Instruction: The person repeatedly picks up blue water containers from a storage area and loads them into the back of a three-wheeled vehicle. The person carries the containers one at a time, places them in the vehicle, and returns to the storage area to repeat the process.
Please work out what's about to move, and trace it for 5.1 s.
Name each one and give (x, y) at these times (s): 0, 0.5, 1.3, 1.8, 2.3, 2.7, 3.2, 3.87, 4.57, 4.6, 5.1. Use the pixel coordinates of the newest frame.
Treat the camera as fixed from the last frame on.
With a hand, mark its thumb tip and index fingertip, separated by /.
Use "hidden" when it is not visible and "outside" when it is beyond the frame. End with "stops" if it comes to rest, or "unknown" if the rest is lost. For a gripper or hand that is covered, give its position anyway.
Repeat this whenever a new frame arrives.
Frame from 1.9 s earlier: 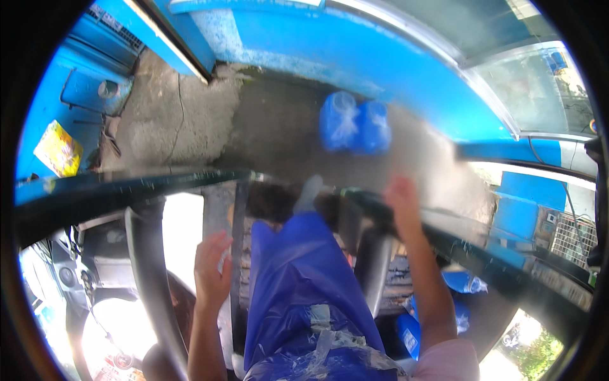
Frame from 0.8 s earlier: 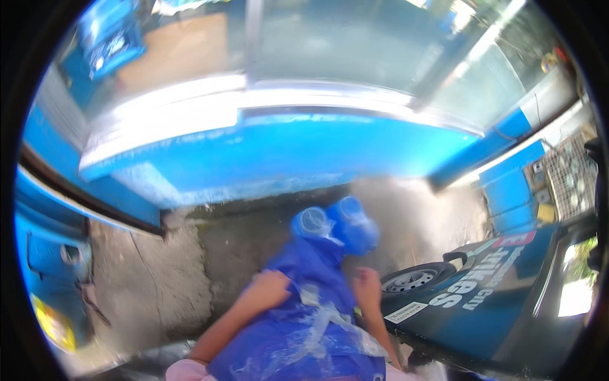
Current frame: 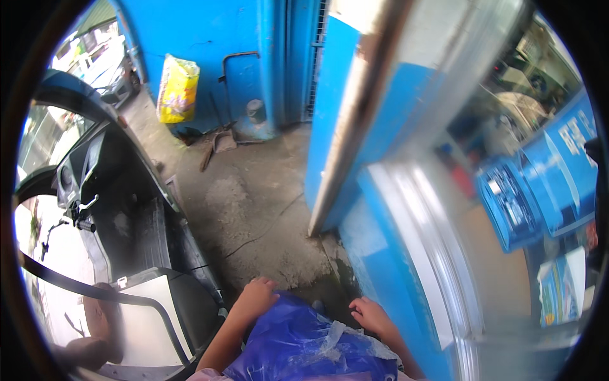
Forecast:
left hand: (277, 300)/(276, 287) (225, 219)/(224, 212) (240, 100)/(237, 91) (272, 84)/(274, 78) (326, 71)/(333, 70) (382, 73)/(388, 76) (411, 77)/(411, 79) (444, 81)/(444, 82) (456, 78)/(455, 79) (457, 78)/(456, 79) (460, 88)/(457, 88)
right hand: (353, 313)/(352, 307) (244, 185)/(241, 181) (255, 85)/(254, 81) (304, 81)/(310, 75) (346, 107)/(356, 111) (395, 98)/(401, 102) (431, 98)/(435, 101) (461, 94)/(462, 95) (460, 122)/(459, 124) (460, 122)/(460, 124) (465, 109)/(464, 110)

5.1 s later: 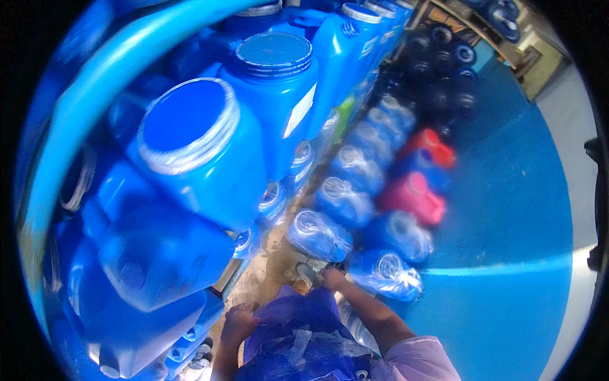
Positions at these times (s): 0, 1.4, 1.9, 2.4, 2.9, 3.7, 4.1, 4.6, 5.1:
blue water container in clear plastic wrap: (321, 236) (301, 260) (283, 296) (262, 325) (262, 322) (255, 349) (256, 344) stops
left hand: (260, 321)/(253, 305) (305, 343)/(294, 334) (308, 372)/(305, 370) (298, 368)/(290, 364) (297, 361)/(293, 358) (292, 359)/(293, 359) stops
right hand: (321, 280)/(320, 274) (311, 272)/(315, 264) (297, 299)/(292, 291) (272, 321)/(267, 317) (268, 317)/(263, 312) (258, 349)/(246, 352) (265, 343)/(258, 349) (264, 341)/(263, 348) (260, 333)/(247, 334)

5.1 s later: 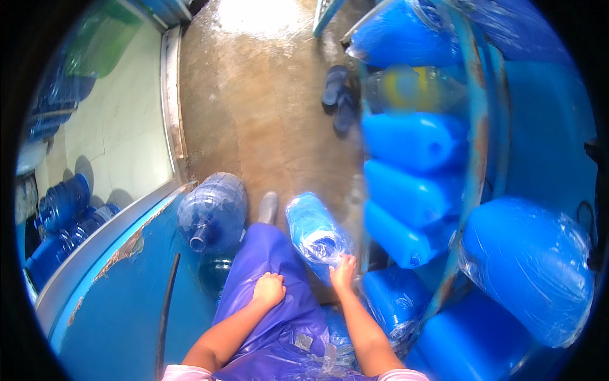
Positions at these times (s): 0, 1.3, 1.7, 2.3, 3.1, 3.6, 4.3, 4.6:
blue water container in clear plastic wrap: (320, 236) (317, 227) (331, 156) (319, 47) outside outside hidden hidden
left hand: (282, 287)/(279, 283) (266, 226)/(273, 218) (171, 134)/(179, 127) (129, 28)/(136, 29) unknown
right hand: (329, 267)/(340, 253) (312, 250)/(320, 247) (330, 185)/(344, 184) (325, 65)/(336, 73) outside outside unknown

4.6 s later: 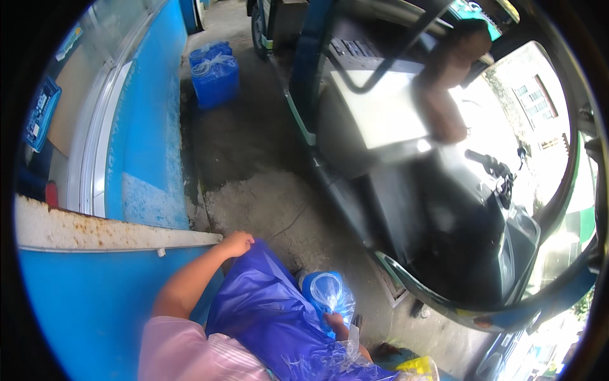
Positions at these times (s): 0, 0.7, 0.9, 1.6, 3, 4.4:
blue water container in clear plastic wrap: (326, 299) (280, 182) (250, 126) (247, 66) (286, 55) (284, 56)
left hand: (248, 243)/(251, 241) (199, 151)/(203, 150) (214, 126)/(219, 118) (250, 71)/(247, 69) (287, 53)/(287, 55) (287, 59)/(283, 60)
right hand: (323, 314)/(328, 315) (282, 196)/(293, 199) (257, 150)/(265, 150) (257, 72)/(256, 74) (282, 55)/(287, 63) (276, 53)/(278, 58)

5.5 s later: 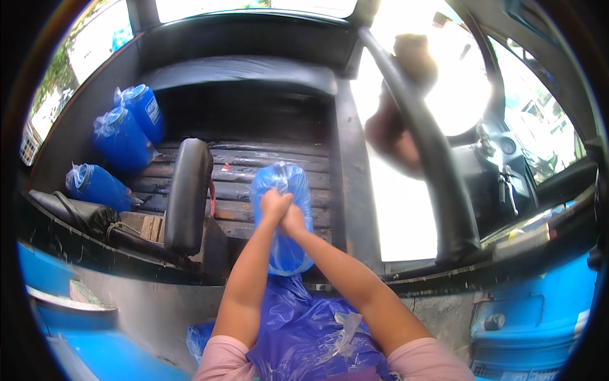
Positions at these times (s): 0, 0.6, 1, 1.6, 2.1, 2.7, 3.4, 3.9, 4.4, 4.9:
blue water container in clear plastic wrap: (282, 217) (285, 203) (288, 208) (290, 213) (287, 209) (286, 196) (240, 128) (236, 126) (237, 130) (237, 133)
left hand: (289, 196)/(278, 199) (299, 187)/(293, 192) (310, 202)/(303, 209) (307, 212)/(296, 220) (303, 209)/(293, 218) (305, 195)/(302, 207) (250, 117)/(247, 124) (242, 114)/(242, 120) (241, 117)/(239, 125) (242, 120)/(242, 126)
right hand: (277, 208)/(280, 207) (286, 202)/(290, 197) (296, 227)/(305, 222) (291, 234)/(299, 230) (287, 224)/(292, 228) (292, 209)/(293, 215) (251, 130)/(249, 130) (241, 128)/(244, 132) (244, 139)/(249, 141) (249, 145)/(255, 146)

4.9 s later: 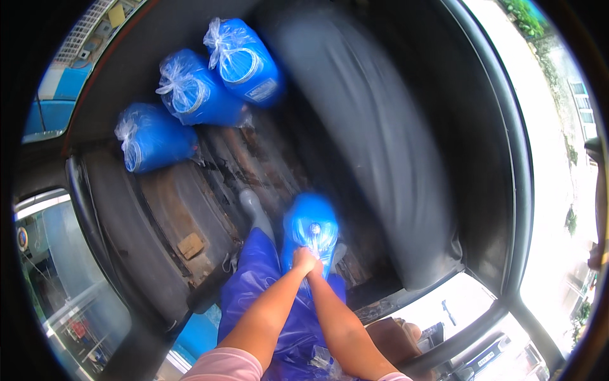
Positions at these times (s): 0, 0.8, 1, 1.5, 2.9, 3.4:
blue water container in clear plastic wrap: (310, 238) (275, 209) (243, 176) (222, 163) (240, 161) (220, 164)
left hand: (314, 255)/(310, 255) (280, 225)/(283, 221) (247, 187)/(250, 184) (224, 160)/(226, 161) (271, 203)/(288, 196) (241, 217)/(251, 205)
right hand: (303, 261)/(308, 263) (281, 236)/(287, 232) (253, 199)/(259, 194) (222, 175)/(231, 170) (225, 173)/(236, 164) (204, 162)/(210, 159)

